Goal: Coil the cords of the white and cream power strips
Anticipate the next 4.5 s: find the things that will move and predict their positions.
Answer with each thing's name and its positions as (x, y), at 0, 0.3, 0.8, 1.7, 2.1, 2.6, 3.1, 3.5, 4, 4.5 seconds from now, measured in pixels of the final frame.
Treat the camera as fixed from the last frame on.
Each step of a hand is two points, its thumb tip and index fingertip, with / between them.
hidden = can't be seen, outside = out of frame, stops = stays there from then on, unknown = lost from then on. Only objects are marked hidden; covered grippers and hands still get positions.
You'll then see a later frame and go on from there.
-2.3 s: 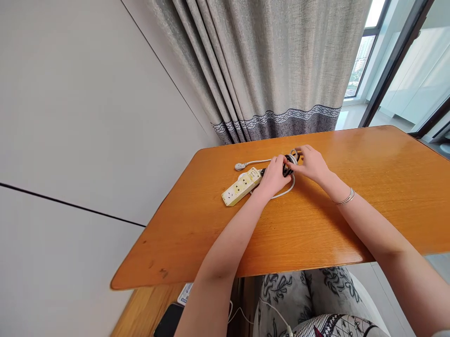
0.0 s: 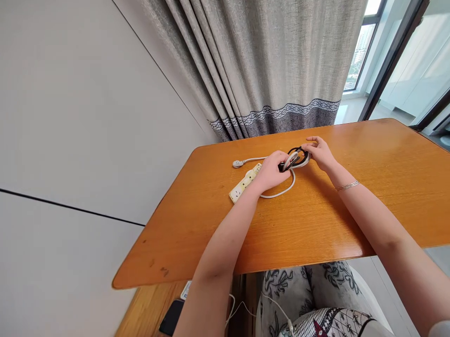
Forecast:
cream power strip with black cord: (244, 184) (240, 191) (238, 192) (233, 201) (228, 206) (230, 206) (229, 206) (224, 202) (221, 202) (235, 183)
white power strip with white cord: (250, 173) (252, 175) (250, 177) (247, 184) (242, 186) (245, 182) (243, 183) (242, 176) (259, 173) (258, 173)
left hand: (288, 172)/(290, 172) (291, 166)/(294, 165) (282, 171)/(280, 157) (275, 175)/(284, 172) (270, 174)/(273, 174) (284, 178)/(285, 170) (279, 174)/(280, 172) (268, 165)/(272, 163) (263, 163)/(267, 163) (219, 143)/(219, 143)
right hand: (301, 147)/(307, 140) (299, 145)/(303, 134) (299, 146)/(301, 131) (306, 144)/(298, 134) (345, 128)/(336, 122) (310, 145)/(305, 138) (324, 142)/(323, 145) (354, 118)/(350, 120) (398, 114)/(398, 108) unknown

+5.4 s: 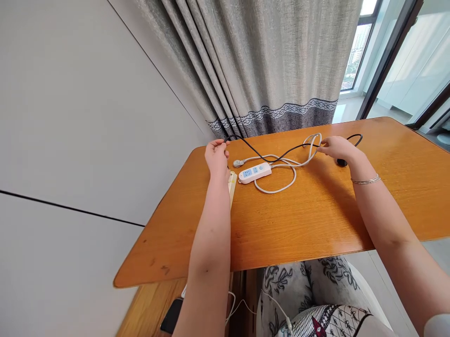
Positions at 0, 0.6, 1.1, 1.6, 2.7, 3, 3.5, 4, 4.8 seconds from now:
cream power strip with black cord: (232, 187) (223, 197) (224, 198) (224, 198) (224, 198) (224, 198) (224, 197) (223, 198) (217, 202)
white power strip with white cord: (255, 172) (246, 175) (246, 178) (250, 177) (252, 177) (251, 178) (265, 176) (260, 179) (260, 179)
left hand: (226, 145)/(222, 143) (282, 153)/(280, 146) (273, 161)/(276, 156) (286, 163)/(288, 156) (281, 162)/(288, 151) (292, 167)/(291, 160) (276, 150)/(272, 148) (281, 149)/(279, 148) (269, 165)/(270, 162)
right hand: (317, 149)/(319, 151) (290, 150)/(294, 145) (312, 136)/(309, 136) (327, 142)/(323, 137) (300, 138)/(306, 143) (284, 146)/(286, 157) (312, 145)/(314, 151) (282, 151)/(280, 135) (424, 79)/(391, 79)

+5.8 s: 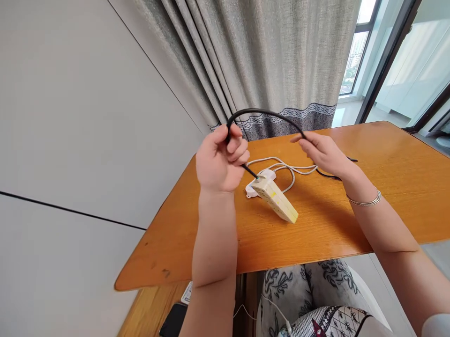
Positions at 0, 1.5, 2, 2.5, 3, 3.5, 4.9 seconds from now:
cream power strip with black cord: (275, 199) (274, 190) (275, 196) (282, 204) (275, 192) (280, 189) (285, 203)
left hand: (229, 122)/(234, 136) (286, 140)/(286, 160) (293, 155)/(289, 178) (242, 127)/(243, 152) (229, 132)/(236, 149) (244, 124)/(258, 154) (264, 138)/(267, 163)
right hand: (295, 141)/(289, 145) (277, 168)/(284, 159) (292, 158)/(289, 148) (303, 149)/(294, 141) (316, 127)/(304, 123) (292, 180)/(290, 177) (295, 151)/(290, 132)

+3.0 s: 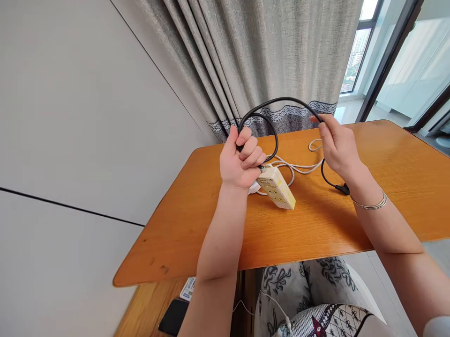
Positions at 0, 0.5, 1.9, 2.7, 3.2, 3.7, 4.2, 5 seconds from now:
cream power strip with black cord: (276, 188) (282, 186) (287, 200) stops
left hand: (230, 127)/(237, 144) (246, 118)/(259, 149) (266, 133)/(269, 158) (270, 131)/(276, 157) (276, 135)/(281, 157) (269, 131)/(274, 149) (283, 131)/(287, 154) (280, 139)/(270, 158)
right hand: (319, 122)/(307, 119) (293, 177)/(291, 173) (297, 147)/(292, 127) (301, 141)/(295, 142) (297, 146)/(294, 143) (306, 167)/(306, 160) (295, 146)/(302, 136) (295, 142)/(294, 147)

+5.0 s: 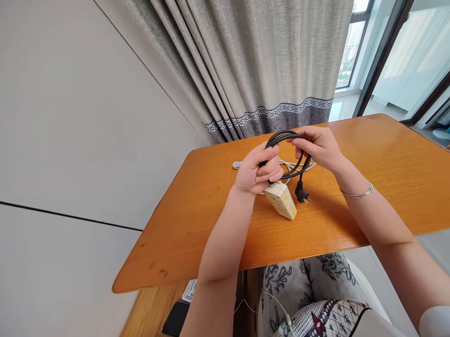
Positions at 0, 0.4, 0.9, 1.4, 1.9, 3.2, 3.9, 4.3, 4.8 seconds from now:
cream power strip with black cord: (281, 200) (280, 200) (287, 200) (289, 199) (287, 199) (282, 193) (276, 191) (283, 210) (280, 208)
left hand: (272, 137)/(263, 157) (277, 128)/(276, 148) (262, 120)/(269, 149) (257, 121)/(267, 153) (255, 122)/(264, 154) (298, 173)/(298, 160) (265, 151)/(272, 161) (249, 123)/(261, 152) (256, 133)/(271, 143)
right hand: (288, 140)/(287, 145) (285, 132)/(287, 144) (307, 128)/(294, 146) (294, 131)/(288, 134) (303, 129)/(286, 139) (287, 199)/(269, 181) (285, 137)/(277, 177) (280, 145)/(285, 142) (287, 139)/(290, 148)

